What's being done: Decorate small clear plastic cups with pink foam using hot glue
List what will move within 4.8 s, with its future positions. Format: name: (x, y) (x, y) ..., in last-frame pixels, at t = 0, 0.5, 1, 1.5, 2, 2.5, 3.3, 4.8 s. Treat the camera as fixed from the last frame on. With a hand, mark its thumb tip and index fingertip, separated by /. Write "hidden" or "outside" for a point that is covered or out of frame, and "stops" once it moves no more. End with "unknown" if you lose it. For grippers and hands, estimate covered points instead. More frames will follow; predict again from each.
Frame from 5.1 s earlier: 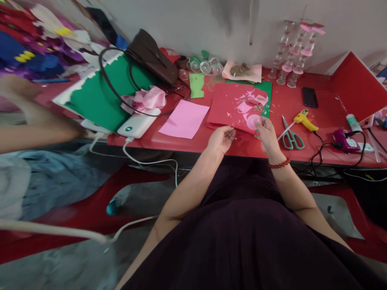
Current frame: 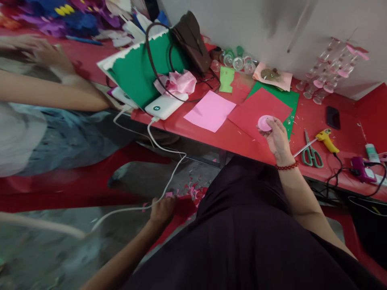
red foam sheet: (178, 213) (198, 170) (221, 120) (265, 119) (270, 113) stops
small cup with pink foam disc: (265, 124) (283, 127) (303, 129) (288, 130) (266, 115) (264, 117) (262, 120) (261, 119)
right hand: (266, 119)/(267, 120) (287, 121)/(286, 122) (312, 123)/(307, 124) (292, 126)/(290, 126) (272, 115)/(270, 110) (262, 122)/(265, 114) (260, 124)/(262, 115) (267, 118)/(265, 125)

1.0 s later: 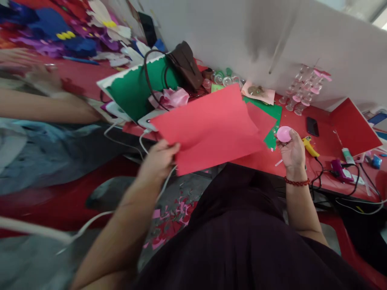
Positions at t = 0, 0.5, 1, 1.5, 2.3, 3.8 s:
red foam sheet: (212, 130) (253, 129) (257, 123) stops
small cup with pink foam disc: (284, 135) (272, 137) (252, 125) (251, 127) stops
left hand: (197, 142)/(196, 138) (246, 150)/(243, 146) (255, 130)/(253, 120) (251, 132)/(249, 122) (249, 131)/(247, 125) (249, 132)/(245, 123)
right hand: (291, 130)/(288, 131) (275, 133)/(274, 133) (257, 124)/(256, 120) (249, 131)/(252, 124) (247, 132)/(249, 124) (254, 127)/(253, 134)

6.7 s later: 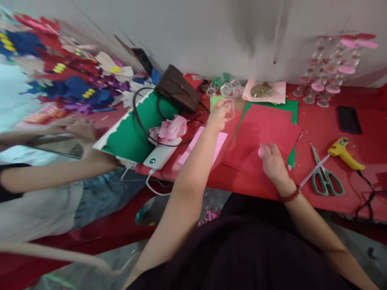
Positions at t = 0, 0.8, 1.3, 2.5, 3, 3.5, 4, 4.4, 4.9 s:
small clear plastic cup: hidden (244, 172) (249, 168) (253, 169) (254, 168) (259, 173) (258, 174) (258, 178) (264, 174)
right hand: (265, 155)/(259, 146) (253, 149)/(257, 143) (258, 146)/(255, 149) (258, 148)/(258, 150) (261, 153)/(258, 152) (262, 151)/(261, 156) (259, 152)/(257, 155) (260, 152)/(263, 159) (266, 146)/(265, 151)

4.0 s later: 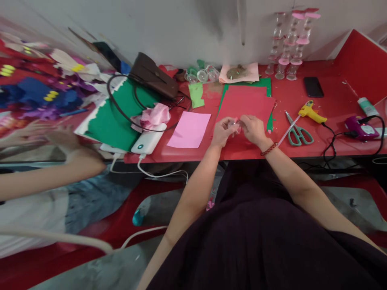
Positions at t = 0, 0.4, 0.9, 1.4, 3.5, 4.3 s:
small cup with pink foam disc: hidden hidden hidden (243, 121) (243, 121) (239, 114)
small clear plastic cup: (236, 126) (235, 125) (238, 119) (237, 122) hidden (232, 112)
left hand: (239, 124)/(236, 125) (233, 121)/(236, 120) (238, 123)/(236, 115) (242, 124)/(237, 119) unknown
right hand: (240, 122)/(239, 126) (240, 119)/(244, 125) (242, 109)/(244, 118) (240, 115)/(243, 122) (242, 114)/(239, 120) (237, 113)/(234, 106)

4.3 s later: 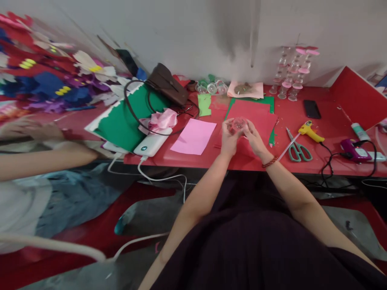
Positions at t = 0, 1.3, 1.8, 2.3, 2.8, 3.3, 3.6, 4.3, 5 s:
small clear plastic cup: (238, 125) (255, 135) (253, 136) (255, 137) (256, 137) (250, 131) (254, 132) (252, 134) (252, 135)
left hand: (243, 128)/(232, 121) (249, 133)/(245, 140) (251, 134)/(245, 141) (250, 134)/(246, 142) (250, 132)/(241, 141) (247, 132)/(240, 139) (248, 133)/(244, 139) (249, 133)/(245, 132) (249, 134)/(246, 139)
right hand: (243, 126)/(240, 119) (260, 122)/(251, 134) (257, 123)/(251, 136) (257, 121)/(251, 133) (253, 123)/(253, 134) (250, 128)/(250, 127) (248, 127)/(251, 130) (250, 126)/(251, 132) (248, 129)/(249, 134)

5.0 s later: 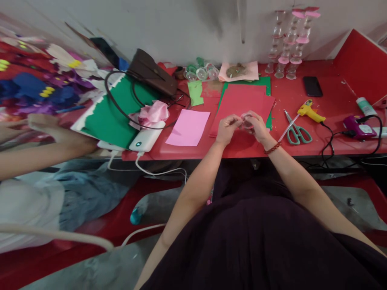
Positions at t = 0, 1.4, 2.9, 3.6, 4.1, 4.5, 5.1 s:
small clear plastic cup: (247, 121) (247, 121) (237, 119) stops
left hand: (244, 119)/(241, 125) (187, 157)/(195, 149) (241, 125)/(234, 116) (233, 119)/(234, 115) (233, 119)/(237, 117) stops
right hand: (243, 114)/(244, 120) (242, 117)/(243, 119) (242, 116)/(247, 126) (239, 119)/(243, 121) (238, 122)/(241, 126) (240, 116)/(244, 123) (249, 105)/(248, 117)

